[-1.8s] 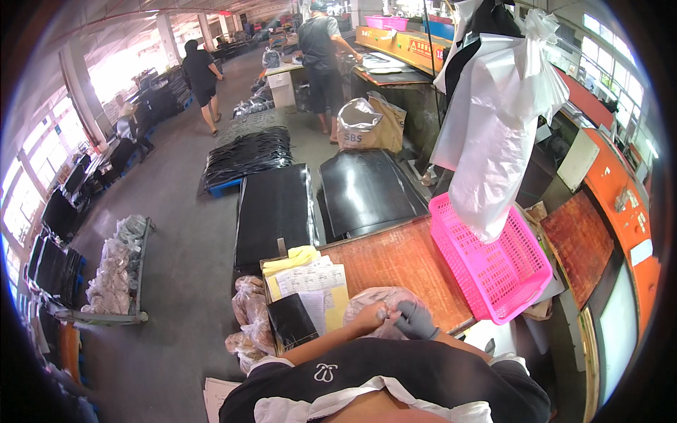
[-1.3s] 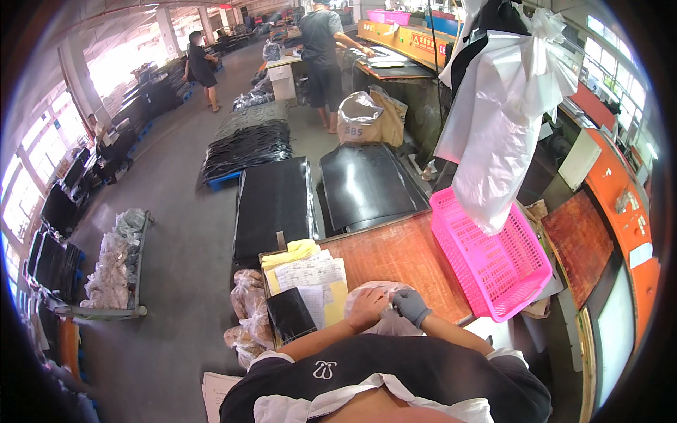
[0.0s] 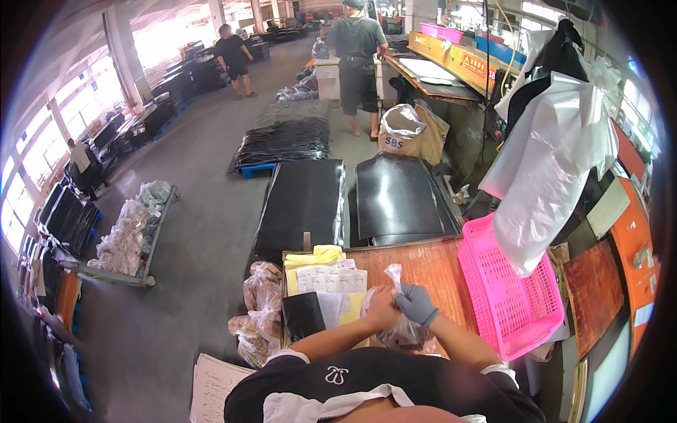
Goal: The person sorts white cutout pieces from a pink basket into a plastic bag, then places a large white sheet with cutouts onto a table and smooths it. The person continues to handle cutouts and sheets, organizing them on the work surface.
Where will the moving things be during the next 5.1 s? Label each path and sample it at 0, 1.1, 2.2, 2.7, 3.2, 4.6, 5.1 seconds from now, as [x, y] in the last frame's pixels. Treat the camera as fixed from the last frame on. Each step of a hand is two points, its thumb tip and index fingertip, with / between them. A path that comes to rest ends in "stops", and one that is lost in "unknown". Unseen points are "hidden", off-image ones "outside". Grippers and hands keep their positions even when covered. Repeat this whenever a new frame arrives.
clear plastic bag of cutouts: [398, 320] [375, 273] stops
left hand: [401, 304]/[400, 296] [367, 282]/[367, 269] [368, 354]/[368, 338] stops
right hand: [394, 296]/[393, 299] [415, 358]/[419, 356] [425, 361]/[429, 359] [453, 333]/[461, 321] [485, 316]/[496, 309] stops

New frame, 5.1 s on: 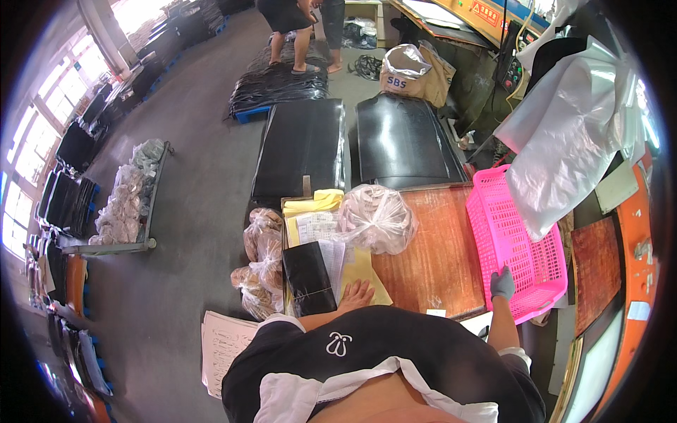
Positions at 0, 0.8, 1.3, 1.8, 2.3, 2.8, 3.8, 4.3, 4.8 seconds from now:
pink plastic basket: [518, 243] [490, 240] [472, 241] [473, 231] stops
large white sheet with cutouts: [476, 325] [476, 325] [476, 325] [476, 325] [476, 325] [476, 325] [476, 342] [470, 346] [490, 346]
left hand: [372, 305]/[372, 288] [365, 301]/[366, 287] [378, 300]/[381, 290] [418, 348]/[420, 341] [423, 337]/[419, 332] [505, 360]/[502, 353] [471, 292]/[476, 281] [478, 290]/[479, 278] [476, 313]/[480, 310]
right hand: [495, 274]/[505, 269] [466, 273]/[468, 270] [430, 306]/[435, 294] [463, 369]/[459, 367] [474, 373]/[472, 373] [496, 351]/[495, 350] [411, 381]/[407, 381] [422, 379]/[417, 379] [416, 380]/[414, 380]

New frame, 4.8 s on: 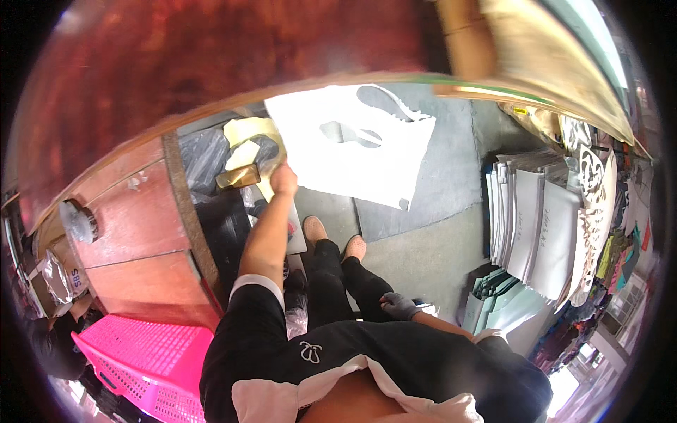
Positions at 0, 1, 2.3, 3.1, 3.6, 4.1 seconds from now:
large white sheet with cutouts: [352, 143] [499, 308] [535, 18] [547, 21] [543, 14] [550, 15]
left hand: [289, 171]/[286, 159] [532, 334]/[547, 324] unknown
right hand: [382, 306]/[381, 302] [521, 336]/[523, 309] [621, 89]/[628, 87] unknown

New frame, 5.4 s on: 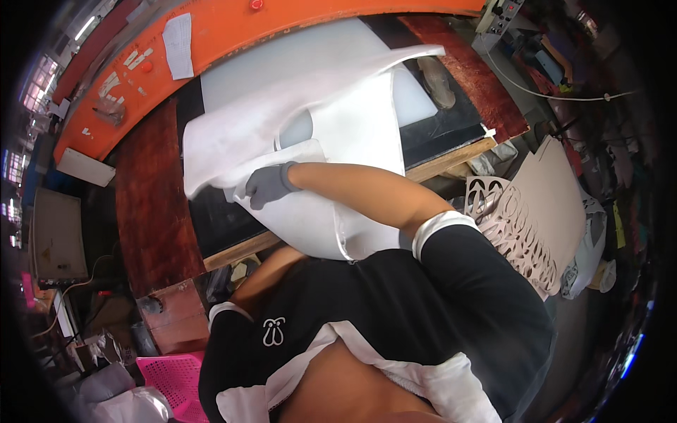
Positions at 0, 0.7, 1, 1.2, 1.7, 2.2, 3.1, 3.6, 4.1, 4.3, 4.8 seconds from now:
large white sheet with cutouts: [323, 148] [309, 155] [300, 163] [304, 161] [312, 172] [309, 162] [313, 163] [315, 157] [311, 154] [318, 147] [307, 159]
left hand: [332, 214]/[333, 200] [262, 170]/[263, 163] [209, 167]/[222, 182] [192, 197]/[201, 212] [243, 267]/[239, 278] [268, 172]/[253, 157] [268, 167]/[252, 153] unknown
right hand: [260, 202]/[257, 196] [382, 160]/[397, 142] [391, 153]/[393, 145] [396, 115]/[397, 112] [408, 129]/[408, 129] [396, 112]/[397, 110] [397, 109]/[399, 110] [399, 110]/[400, 107] [401, 108]/[402, 107] [402, 107]/[403, 107] [345, 114]/[342, 74]

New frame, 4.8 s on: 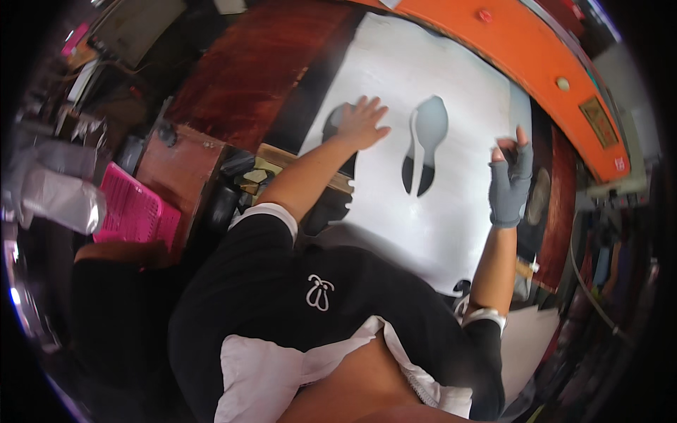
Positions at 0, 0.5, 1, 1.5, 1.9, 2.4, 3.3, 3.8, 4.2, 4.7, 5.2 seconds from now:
large white sheet with cutouts: [415, 153] [412, 162] [408, 165] [420, 145] [422, 151] [407, 135] [411, 144] [413, 135] [405, 140] [415, 143] [413, 138]
left hand: [386, 129]/[383, 107] [384, 128]/[381, 106] [388, 128]/[384, 105] [393, 128]/[389, 105] [391, 131]/[389, 111] [380, 89]/[378, 70] [413, 156]/[423, 144] [314, 119]/[317, 95] [113, 146]/[92, 145] [232, 121]/[235, 117] [332, 89]/[335, 102]
right hand: [496, 162]/[519, 137] [474, 384]/[459, 359] [423, 381]/[460, 379] [411, 304]/[411, 222] [492, 231]/[503, 228] [497, 172]/[502, 170] [489, 214]/[498, 215] [497, 211]/[500, 205] [502, 210]/[495, 208] [497, 221]/[498, 221] [497, 204]/[494, 209]

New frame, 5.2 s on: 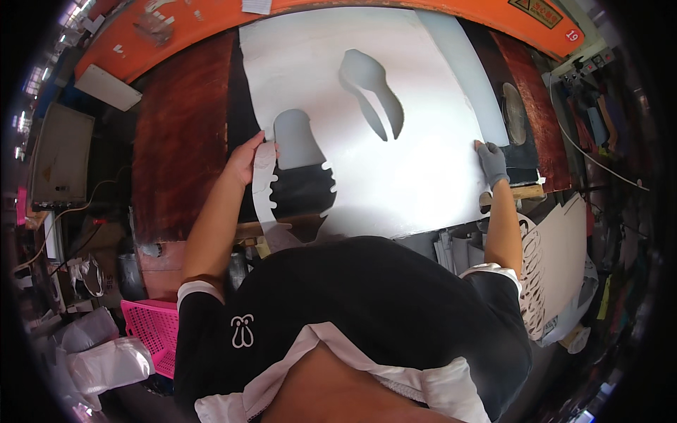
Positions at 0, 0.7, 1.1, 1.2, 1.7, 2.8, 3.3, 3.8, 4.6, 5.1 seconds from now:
pink plastic basket: [151, 334] [151, 334] [151, 334] [151, 334] [151, 334] [151, 334] [151, 334] [163, 350] [170, 347] [169, 345]
large white sheet with cutouts: [365, 127] [364, 130] [368, 130] [368, 128] [366, 119] [361, 103] stops
left hand: [262, 131]/[272, 141] [227, 127]/[226, 125] [325, 110]/[321, 85] [347, 124]/[334, 97] [341, 108]/[333, 91] [253, 198]/[227, 187] [151, 260]/[128, 266] [146, 285]/[126, 287] [197, 298]/[179, 299] [194, 304]/[185, 299]
right hand: [478, 144]/[477, 149] [469, 145]/[471, 146] [474, 143]/[473, 142] [474, 146]/[474, 145] [474, 148]/[472, 149] [407, 87]/[418, 70] [405, 85]/[412, 72] [407, 85]/[413, 72] [413, 83]/[422, 72] [418, 81]/[428, 72]

